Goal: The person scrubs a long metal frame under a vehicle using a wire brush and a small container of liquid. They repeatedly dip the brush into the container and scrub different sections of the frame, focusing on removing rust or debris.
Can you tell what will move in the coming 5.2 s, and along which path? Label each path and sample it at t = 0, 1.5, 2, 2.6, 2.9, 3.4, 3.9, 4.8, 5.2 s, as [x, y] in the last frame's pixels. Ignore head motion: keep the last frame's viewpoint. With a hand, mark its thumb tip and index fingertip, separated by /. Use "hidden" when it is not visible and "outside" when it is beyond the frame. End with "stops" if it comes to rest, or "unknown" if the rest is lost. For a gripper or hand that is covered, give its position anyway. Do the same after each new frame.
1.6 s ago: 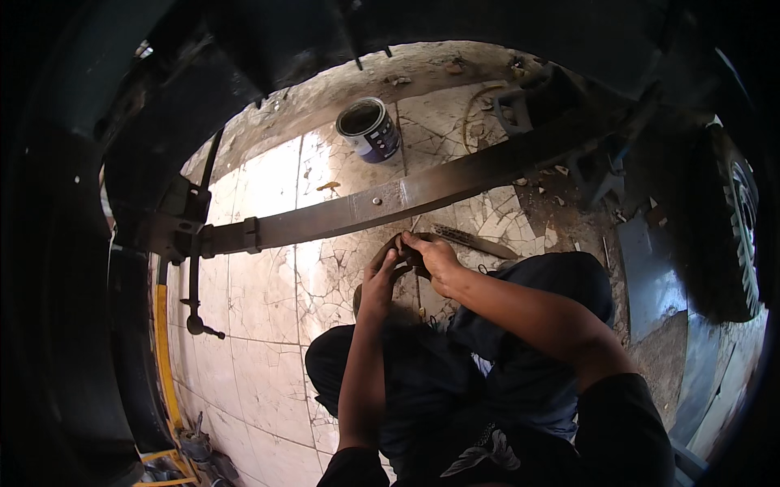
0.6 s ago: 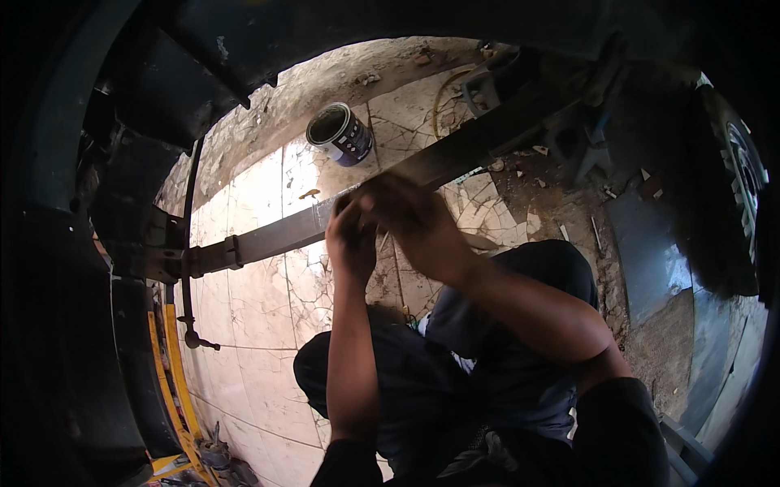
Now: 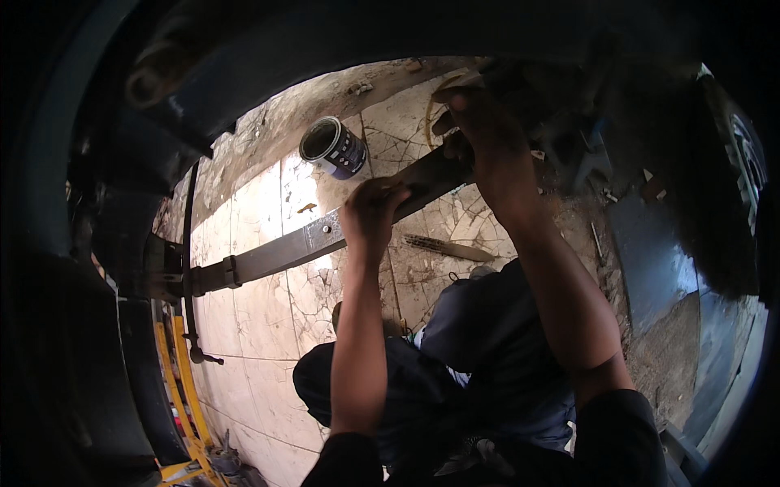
left hand: [404, 191]/[395, 185] [404, 206]/[396, 201] [395, 195]/[388, 193] [393, 190]/[390, 188] [395, 205]/[392, 200] [395, 203]/[394, 204] [393, 206]/[389, 206] [394, 206]/[391, 208] [391, 196]/[385, 190]
right hand: [456, 98]/[442, 100] [467, 115]/[458, 106] [499, 92]/[485, 86] [463, 108]/[452, 104] [464, 107]/[455, 105] [458, 117]/[454, 111] [462, 123]/[458, 99] [478, 112]/[462, 105] [515, 95]/[499, 91]

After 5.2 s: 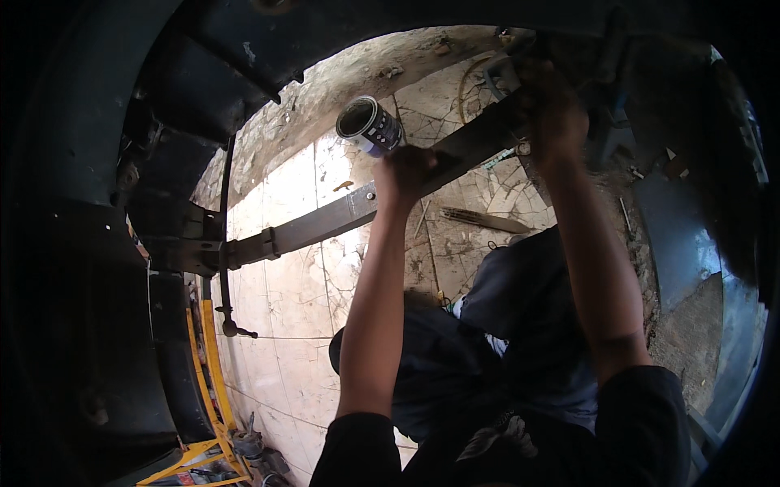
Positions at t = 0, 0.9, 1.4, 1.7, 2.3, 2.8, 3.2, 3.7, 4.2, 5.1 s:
left hand: [429, 168]/[423, 162] [435, 144]/[431, 146] [440, 163]/[438, 162] [436, 168]/[430, 165] [452, 159]/[443, 162] [468, 142]/[463, 142] [471, 149]/[469, 145] [457, 152]/[455, 151] [436, 157]/[432, 156] [405, 228]/[400, 219]
right hand: [545, 68]/[529, 66] [522, 69]/[498, 66] [509, 74]/[485, 75] [508, 76]/[485, 75] [501, 97]/[491, 77] [498, 110]/[491, 81] [521, 82]/[505, 71] [510, 88]/[494, 74] [504, 90]/[484, 72] [457, 155]/[456, 145]

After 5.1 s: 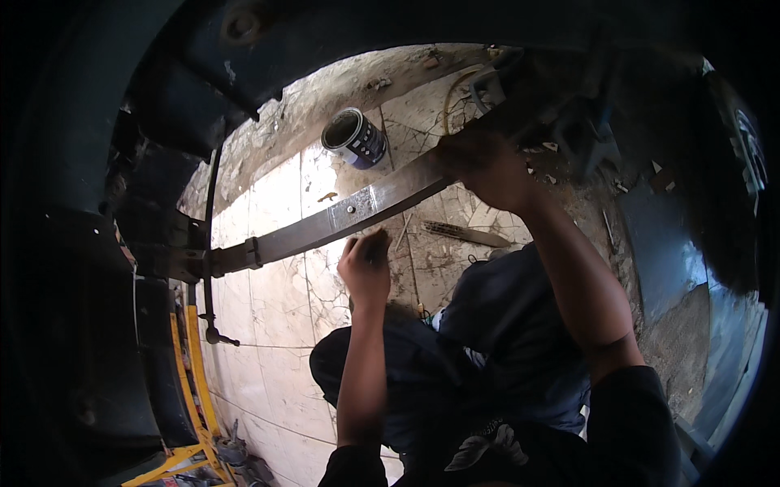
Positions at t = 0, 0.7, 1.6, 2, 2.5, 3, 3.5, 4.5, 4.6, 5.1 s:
wooden-handled wire brush: [467, 235] [469, 229] [442, 198] [410, 195] [458, 156] [349, 214] [424, 176] [331, 235] [309, 244] [477, 152]
small dark piece of sandpaper: [374, 240] [390, 267] [391, 263] [392, 261] [384, 269] [386, 267] [390, 263] [393, 261] [393, 260] [366, 273]
left hand: [387, 240]/[382, 231] [402, 264]/[398, 263] [401, 260]/[397, 256] [403, 259]/[400, 253] [393, 263]/[390, 259] [392, 262]/[391, 258] [400, 258]/[396, 253] [388, 266]/[385, 267] [393, 255]/[384, 254] [374, 264]/[375, 260]
right hand: [439, 170]/[438, 159] [484, 239]/[483, 219] [467, 243]/[476, 204] [421, 225]/[420, 185] [475, 183]/[469, 153] [358, 231]/[358, 197] [439, 196]/[431, 163] [350, 268]/[331, 229] [328, 272]/[311, 234] [501, 184]/[489, 144]

